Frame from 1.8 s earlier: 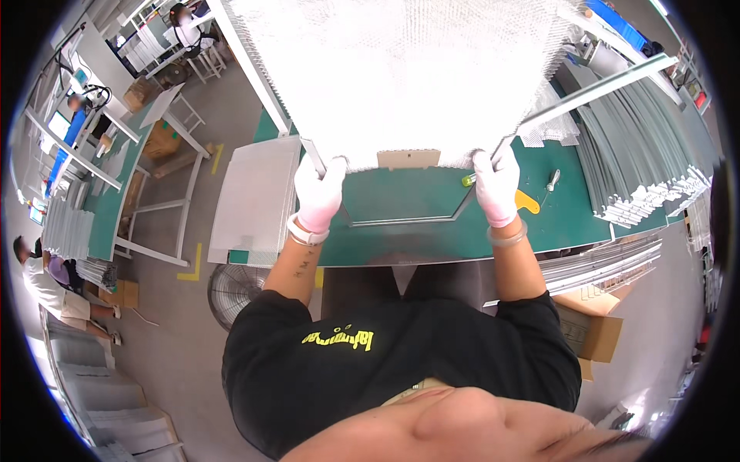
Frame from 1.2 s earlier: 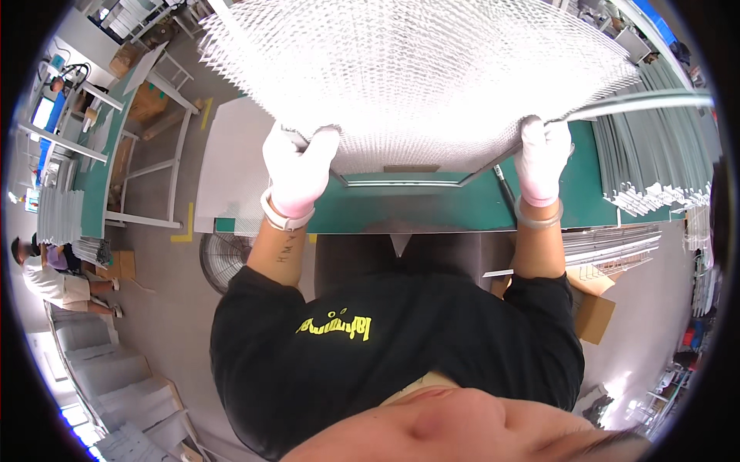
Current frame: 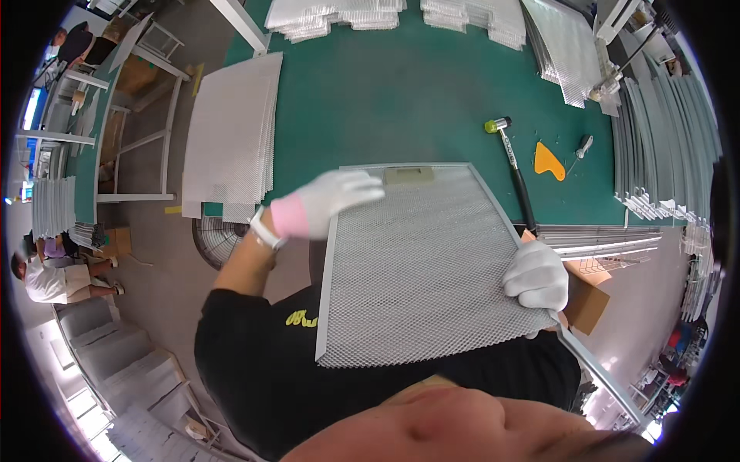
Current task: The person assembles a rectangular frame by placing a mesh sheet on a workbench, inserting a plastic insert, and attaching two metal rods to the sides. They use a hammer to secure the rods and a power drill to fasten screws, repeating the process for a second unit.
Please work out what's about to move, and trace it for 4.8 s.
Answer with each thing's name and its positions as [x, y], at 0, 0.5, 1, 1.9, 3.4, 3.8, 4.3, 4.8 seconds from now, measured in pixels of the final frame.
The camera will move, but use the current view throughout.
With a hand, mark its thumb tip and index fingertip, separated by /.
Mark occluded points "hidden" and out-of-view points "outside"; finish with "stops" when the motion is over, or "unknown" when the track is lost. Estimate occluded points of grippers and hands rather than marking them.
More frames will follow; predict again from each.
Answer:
metal-framed mesh filter panel: [419, 263] [418, 260] [420, 234] [414, 175] [407, 138] [393, 122] stops
left hand: [362, 226]/[382, 198] [328, 184]/[342, 171] [340, 192]/[357, 171] [304, 221]/[298, 171] [334, 100]/[293, 64] [346, 70]/[271, 43] [295, 67]/[272, 42] [305, 72]/[260, 39]
right hand: [522, 318]/[526, 292] [519, 313]/[529, 289] [568, 274]/[553, 240] [576, 190]/[551, 151] [497, 113]/[442, 67] [485, 87]/[414, 47] [485, 90]/[411, 50] [483, 96]/[412, 58]

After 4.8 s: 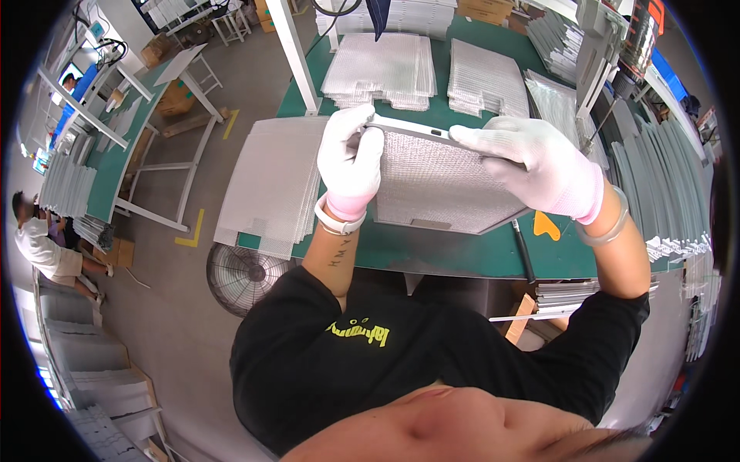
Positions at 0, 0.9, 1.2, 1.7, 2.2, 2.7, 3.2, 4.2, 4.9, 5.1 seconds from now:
metal-framed mesh filter panel: [437, 179] [404, 150] [426, 151] [426, 153] [423, 150] [417, 154] [419, 148] [418, 140] [423, 151] [416, 156]
mallet with yellow-black head: [521, 243] [528, 220] [581, 217] [604, 192] [559, 206] [522, 220] stops
orange power drill with gray screw feeder: [624, 49] [624, 49] [624, 49] [624, 49] [624, 49] [624, 49] [557, 101] [524, 110] [592, 143] [559, 114]
left hand: [376, 134]/[350, 101] [489, 194]/[512, 184] [520, 182]/[523, 134] [519, 173]/[521, 131] [519, 176]/[522, 137] [513, 185]/[513, 162] [519, 171]/[510, 168] [521, 180]/[520, 171] [518, 178]/[513, 167] [518, 194]/[506, 188]
right hand: [497, 161]/[458, 133] [526, 253]/[528, 242] [582, 268]/[594, 229] [596, 248]/[604, 213] [574, 254]/[580, 215] [609, 137]/[631, 111] [638, 33]/[621, 31] [574, 59]/[568, 53] [553, 88]/[552, 80] [612, 77]/[610, 66]

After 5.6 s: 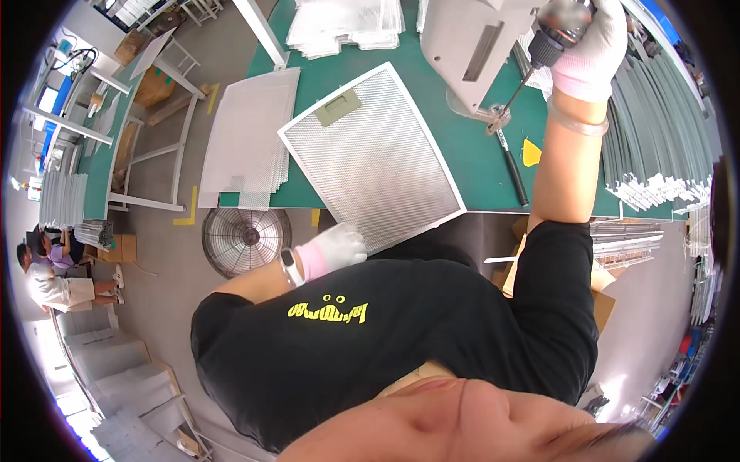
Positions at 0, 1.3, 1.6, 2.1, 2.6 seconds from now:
metal-framed mesh filter panel: [372, 159] [432, 224] [439, 229] [436, 224] [428, 206]
orange power drill with gray screw feeder: [520, 35] [455, 70] [450, 78] [473, 65] [618, 28]
left hand: [361, 253]/[366, 245] [417, 211]/[422, 186] [428, 211]/[434, 186] [422, 211]/[423, 185] [413, 185]/[410, 164]
right hand: outside [528, 58]/[482, 46] [494, 98]/[447, 60] [551, 74]/[497, 35] unknown

